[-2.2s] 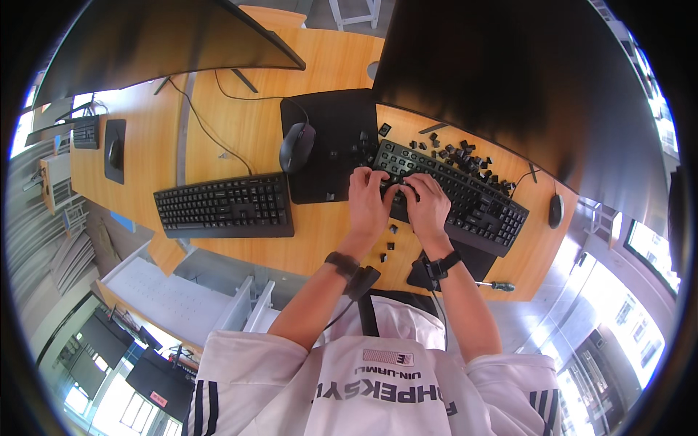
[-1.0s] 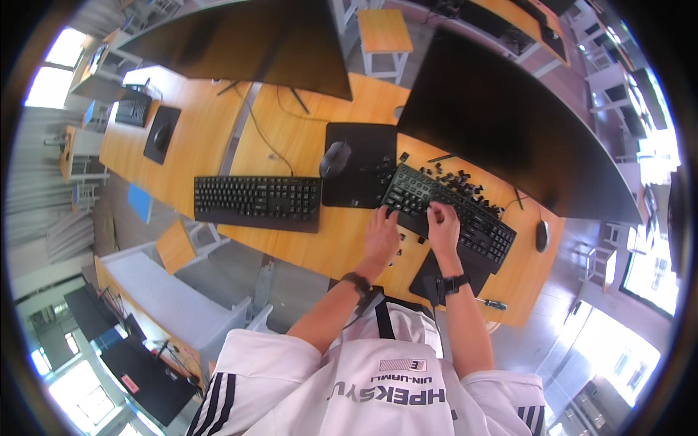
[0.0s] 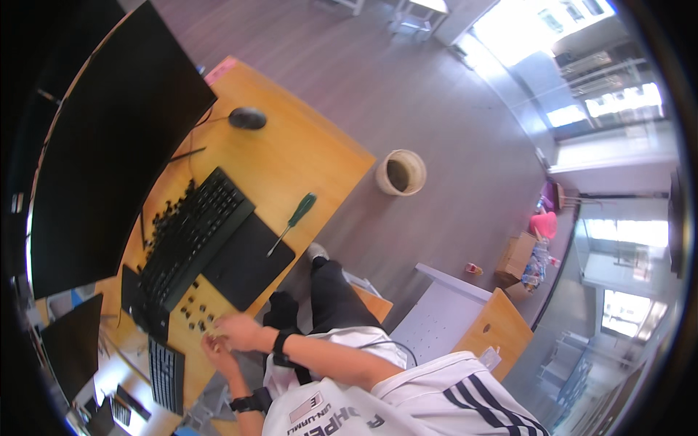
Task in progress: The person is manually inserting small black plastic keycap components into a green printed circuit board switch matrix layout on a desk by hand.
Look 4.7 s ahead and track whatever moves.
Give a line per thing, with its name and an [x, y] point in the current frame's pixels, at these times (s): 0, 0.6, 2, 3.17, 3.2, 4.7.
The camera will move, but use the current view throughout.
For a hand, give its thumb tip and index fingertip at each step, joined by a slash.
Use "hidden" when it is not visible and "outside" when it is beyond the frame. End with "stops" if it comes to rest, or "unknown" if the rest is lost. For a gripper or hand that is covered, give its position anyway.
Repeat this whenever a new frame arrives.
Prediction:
small black keycap: [222, 313] [222, 313] [223, 296] [221, 301] stops
left hand: [226, 326]/[215, 320] [221, 330]/[204, 326] [226, 318]/[210, 313] stops
right hand: [234, 327]/[230, 317] [221, 301]/[218, 291] [229, 298]/[221, 291] stops

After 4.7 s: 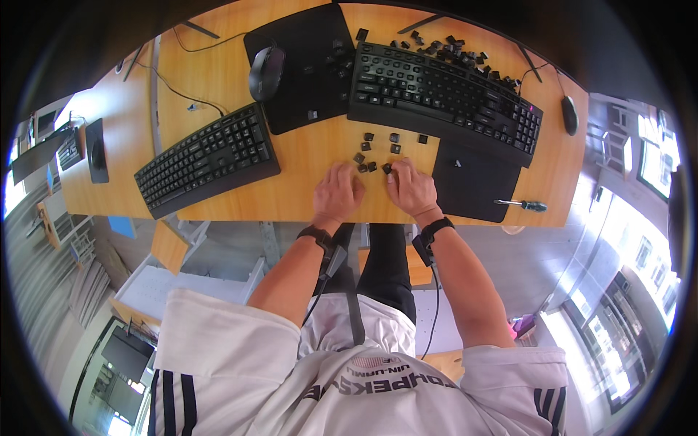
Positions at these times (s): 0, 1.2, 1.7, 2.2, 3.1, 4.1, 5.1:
small black keycap: hidden hidden hidden hidden [430, 97] [410, 119] [409, 97]
left hand: [355, 179]/[350, 166] [349, 185]/[348, 162] [347, 184]/[346, 165] [348, 190]/[347, 172] [348, 192]/[346, 176] [414, 118]/[406, 115] [405, 96]/[394, 99]
right hand: [391, 173]/[396, 166] [421, 151]/[423, 143] [405, 142]/[409, 131] [343, 114]/[344, 102] [435, 100]/[432, 94] [420, 133]/[416, 113] [417, 100]/[417, 93]

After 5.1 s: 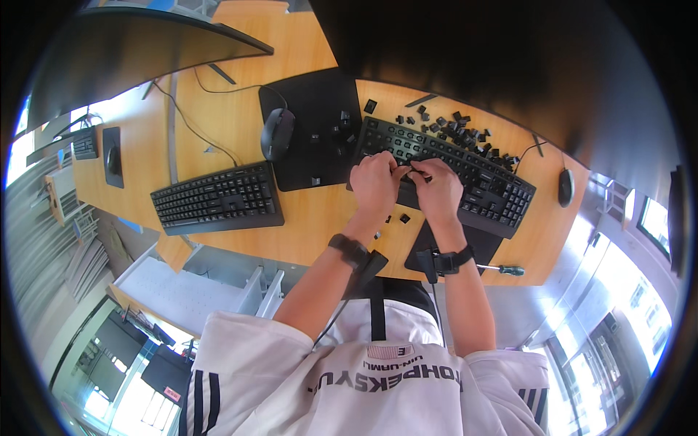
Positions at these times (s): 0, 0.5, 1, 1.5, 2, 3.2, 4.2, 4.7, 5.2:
small black keycap: [363, 205] [363, 205] [363, 205] [363, 205] [363, 205] hidden [407, 185] [403, 166] [415, 161]
left hand: [405, 167]/[394, 169] [405, 160]/[393, 161] [387, 186]/[382, 185] [324, 231]/[325, 227] [317, 254]/[317, 250] [383, 195]/[381, 187] [407, 183]/[403, 183] [409, 160]/[403, 163] [412, 161]/[404, 159]
right hand: [415, 172]/[417, 164] [418, 158]/[415, 156] [414, 157]/[416, 155] [436, 200]/[435, 193] [403, 228]/[403, 221] [416, 285]/[418, 281] [414, 190]/[415, 180] [419, 166]/[418, 165] [424, 163]/[422, 161]

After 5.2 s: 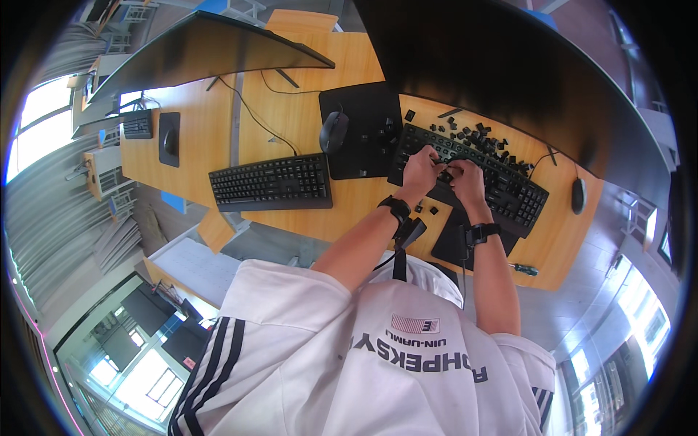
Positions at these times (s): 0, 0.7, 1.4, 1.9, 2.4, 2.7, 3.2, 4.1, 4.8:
small black keycap: [396, 202] [396, 202] [396, 202] [396, 202] [396, 202] [396, 202] [396, 202] [396, 202] [416, 206]
left hand: [442, 164]/[436, 162] [446, 170]/[442, 162] [442, 168]/[438, 161] [438, 169]/[439, 165] [439, 171]/[439, 169] [438, 167]/[436, 163] [441, 165]/[434, 159] [374, 219]/[372, 211] [408, 202]/[401, 193]
right hand: [452, 167]/[451, 165] [454, 170]/[453, 167] [451, 168]/[451, 167] [450, 172]/[450, 172] [451, 173]/[450, 173] [451, 171]/[448, 171] [505, 205]/[506, 205] [407, 223]/[415, 212] [430, 241]/[435, 231]

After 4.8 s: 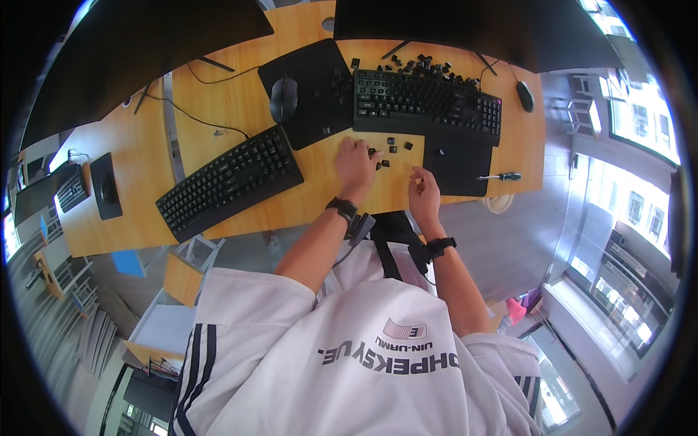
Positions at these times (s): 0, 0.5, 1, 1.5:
small black keycap: [387, 147] [405, 142] [403, 109] [405, 111]
left hand: [377, 153]/[367, 147] [406, 148]/[402, 137] [397, 113]/[398, 108] [400, 112]/[402, 105]
right hand: [414, 183]/[414, 171] [411, 146]/[410, 139] [412, 110]/[409, 109] [412, 110]/[409, 111]

